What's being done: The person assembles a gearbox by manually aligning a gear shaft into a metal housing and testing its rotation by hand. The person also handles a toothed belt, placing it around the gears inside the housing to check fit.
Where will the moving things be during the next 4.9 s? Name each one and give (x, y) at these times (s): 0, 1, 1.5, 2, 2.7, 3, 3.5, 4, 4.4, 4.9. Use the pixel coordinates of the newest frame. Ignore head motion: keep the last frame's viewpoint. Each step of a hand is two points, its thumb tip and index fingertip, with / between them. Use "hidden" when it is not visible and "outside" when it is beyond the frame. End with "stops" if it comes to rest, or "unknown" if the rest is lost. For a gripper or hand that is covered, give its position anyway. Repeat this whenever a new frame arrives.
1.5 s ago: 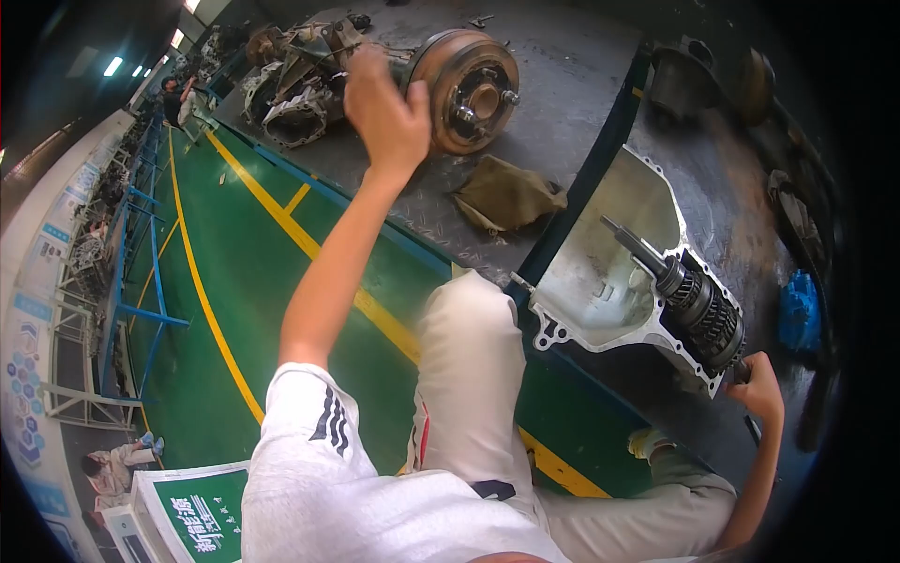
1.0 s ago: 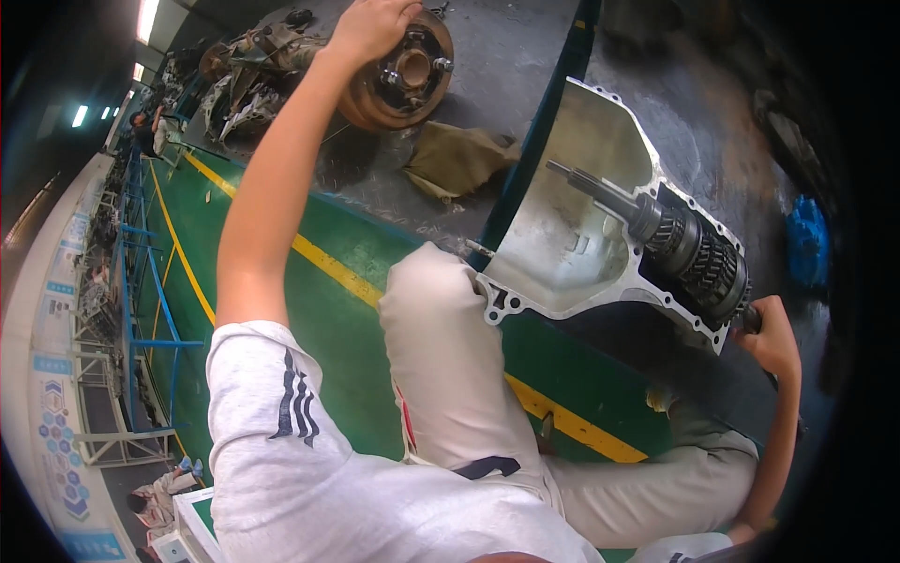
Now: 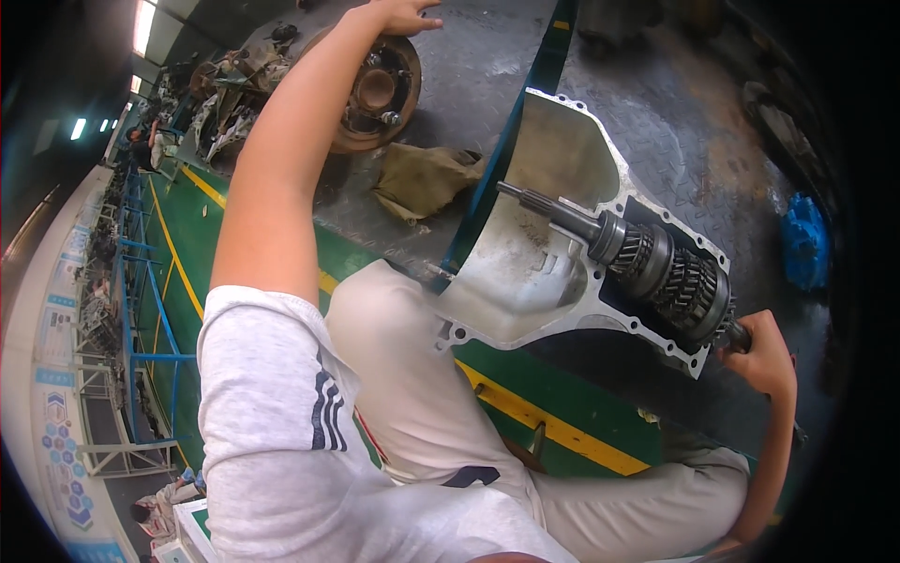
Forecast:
steel gear shaft: (657, 267) (646, 255) (673, 262) (659, 259) (636, 253) (634, 257) (641, 264) (629, 253) (637, 260) (623, 270)
left hand: (436, 26)/(432, 4) (319, 137)/(312, 91) (410, 37)/(406, 25) (329, 169)/(329, 132) unknown
right hand: (725, 357)/(740, 354) (720, 349)/(734, 345) (726, 352)/(738, 347) (720, 352)/(735, 349) (714, 345)/(725, 342) (715, 349)/(724, 345) (715, 347)/(722, 344) (712, 342)/(720, 314) (710, 360)/(725, 361) (710, 344)/(714, 331)

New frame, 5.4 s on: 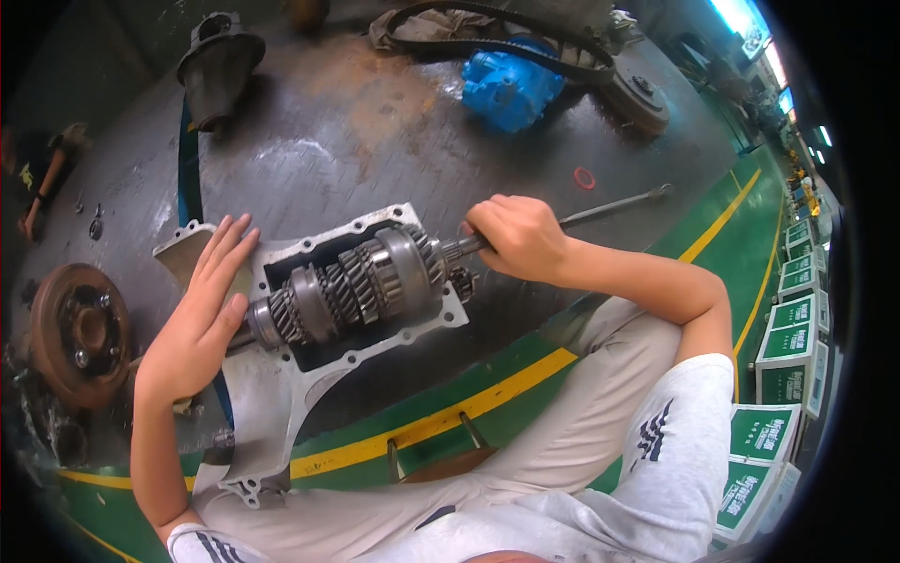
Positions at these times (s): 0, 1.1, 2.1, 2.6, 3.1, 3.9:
left hand: (250, 296)/(255, 232) (280, 369)/(281, 239) (287, 380)/(277, 245) (287, 373)/(278, 241) (291, 363)/(281, 242) (304, 348)/(288, 245)
right hand: (475, 240)/(479, 225) (507, 274)/(502, 239) (480, 236)/(485, 232) (506, 271)/(508, 253) (482, 245)/(476, 233) (410, 312)/(361, 235)

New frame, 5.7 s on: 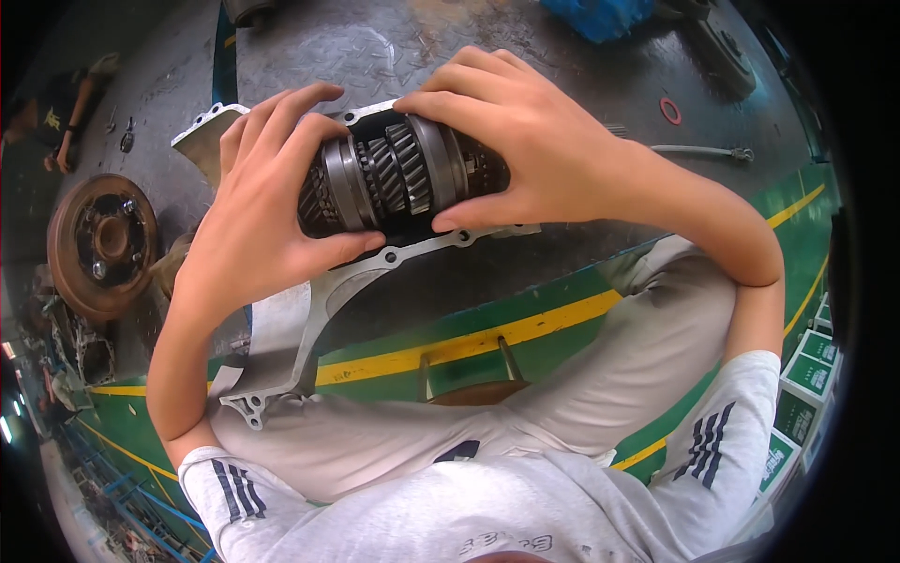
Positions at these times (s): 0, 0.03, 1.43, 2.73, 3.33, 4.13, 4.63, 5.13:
steel gear shaft: (394, 170) (394, 170) (405, 164) (404, 171) (403, 172) (407, 170) (421, 166) (422, 168)
left hand: (352, 233)/(337, 134) (353, 232)/(338, 134) (364, 224)/(343, 134) (356, 236)/(339, 129) (355, 241)/(343, 125) (360, 242)/(357, 111) (364, 238)/(357, 110) (360, 237)/(365, 109)
right hand: (460, 203)/(406, 108) (458, 204)/(406, 107) (478, 193)/(437, 100) (575, 155)/(577, 137) (578, 181)/(581, 145) (538, 191)/(461, 85) (573, 143)/(580, 135) (588, 167)/(595, 153)

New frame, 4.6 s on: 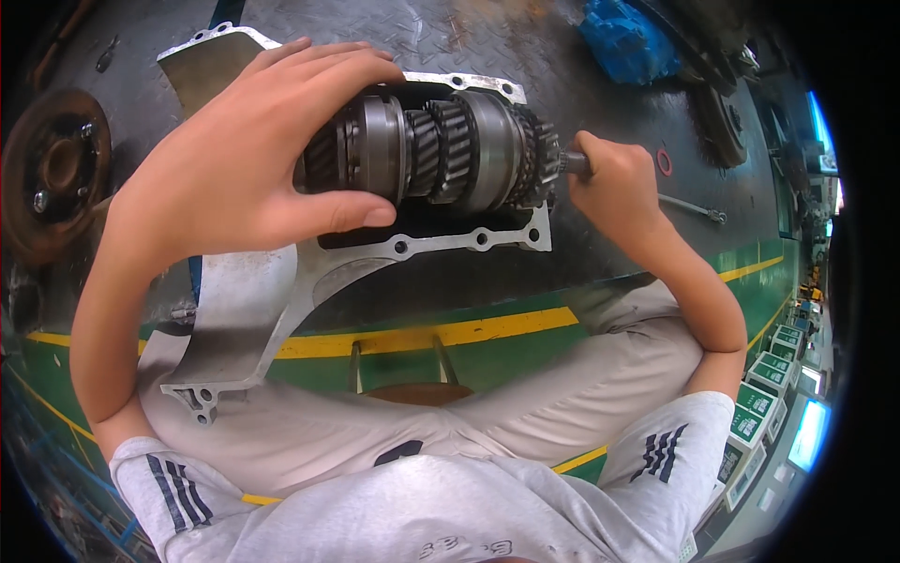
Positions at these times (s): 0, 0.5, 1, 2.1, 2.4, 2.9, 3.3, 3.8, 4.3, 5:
steel gear shaft: (429, 151) (430, 153) (410, 156) (423, 148) (419, 150) (414, 150) (415, 150) (418, 154) (416, 152) (430, 150)
left hand: (358, 215)/(392, 72) (351, 212)/(402, 73) (328, 209)/(367, 88) (348, 206)/(373, 94) (355, 210)/(377, 94) (380, 213)/(397, 85) (375, 215)/(402, 82) (352, 205)/(389, 95) (349, 204)/(357, 101) (359, 197)/(352, 100)
right hand: (574, 167)/(585, 162) (584, 194)/(594, 183) (568, 171)/(572, 159) (490, 201)/(480, 96) (591, 183)/(577, 115) (565, 161)/(572, 150) (584, 204)/(592, 184) (567, 176)/(576, 170) stops

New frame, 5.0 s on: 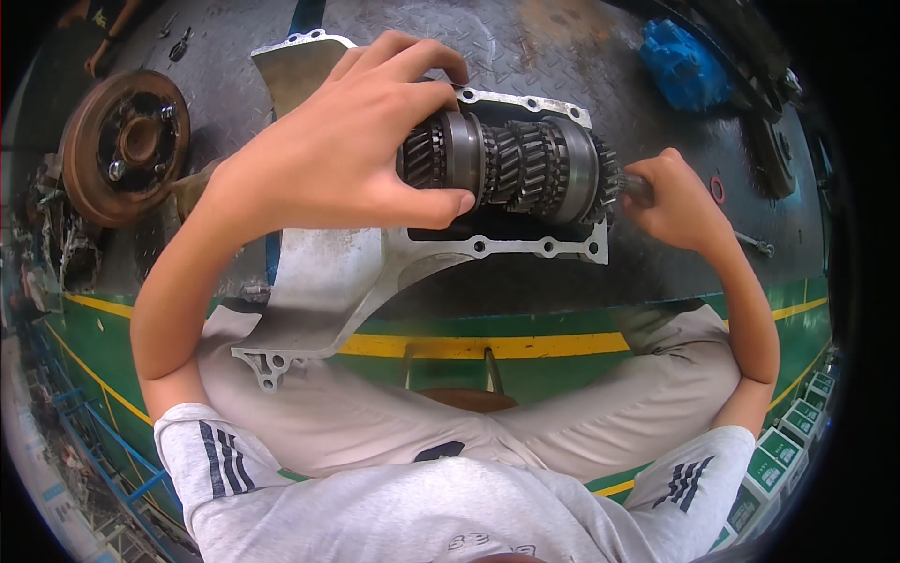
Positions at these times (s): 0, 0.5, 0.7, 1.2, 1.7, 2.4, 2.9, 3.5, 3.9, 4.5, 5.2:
left hand: (444, 201)/(440, 113) (447, 195)/(453, 115) (444, 195)/(452, 112) (442, 199)/(464, 104) (415, 188)/(437, 116) (410, 192)/(427, 122) (409, 192)/(423, 124) (409, 191)/(424, 125) (410, 193)/(422, 125) (419, 199)/(446, 111) (430, 198)/(437, 111)
right hand: (632, 199)/(641, 197) (631, 200)/(640, 199) (631, 199)/(640, 199) (635, 202)/(647, 198) (634, 201)/(647, 199) (629, 192)/(638, 185) (629, 187)/(641, 183) (633, 182)/(643, 178) (634, 183)/(643, 179) (634, 182)/(644, 180) (642, 221)/(653, 206)

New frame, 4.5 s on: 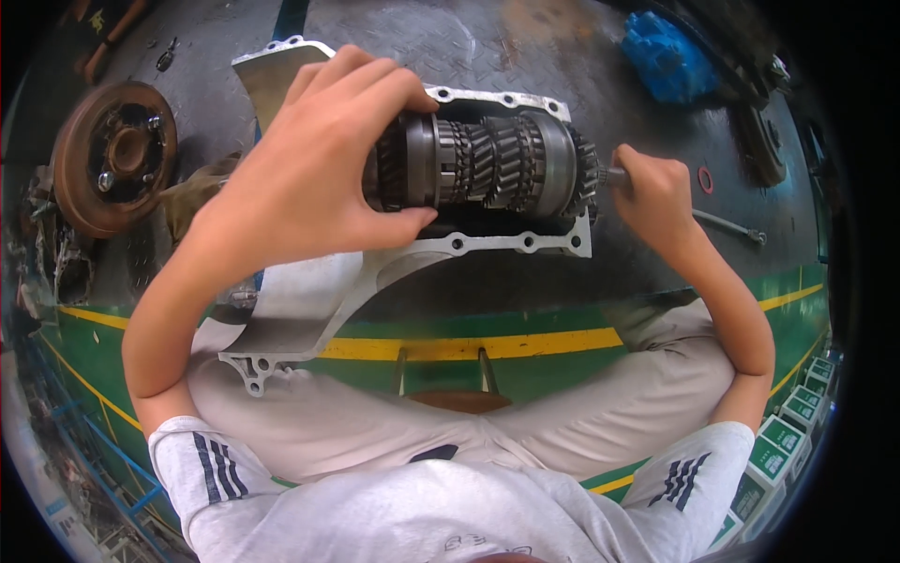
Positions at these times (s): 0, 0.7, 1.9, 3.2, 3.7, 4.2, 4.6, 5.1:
steel gear shaft: (481, 160) (477, 159) (472, 163) (557, 118) (548, 132) (549, 133) (572, 122) (574, 122)
left hand: (398, 200)/(421, 111) (408, 198)/(414, 112) (410, 201)/(421, 107) (516, 141)/(507, 72) (522, 140)/(505, 80) (527, 143)/(501, 86) stops
right hand: (619, 175)/(629, 172) (628, 214)/(639, 198) (619, 196)/(619, 173) (629, 138)/(616, 109) unknown

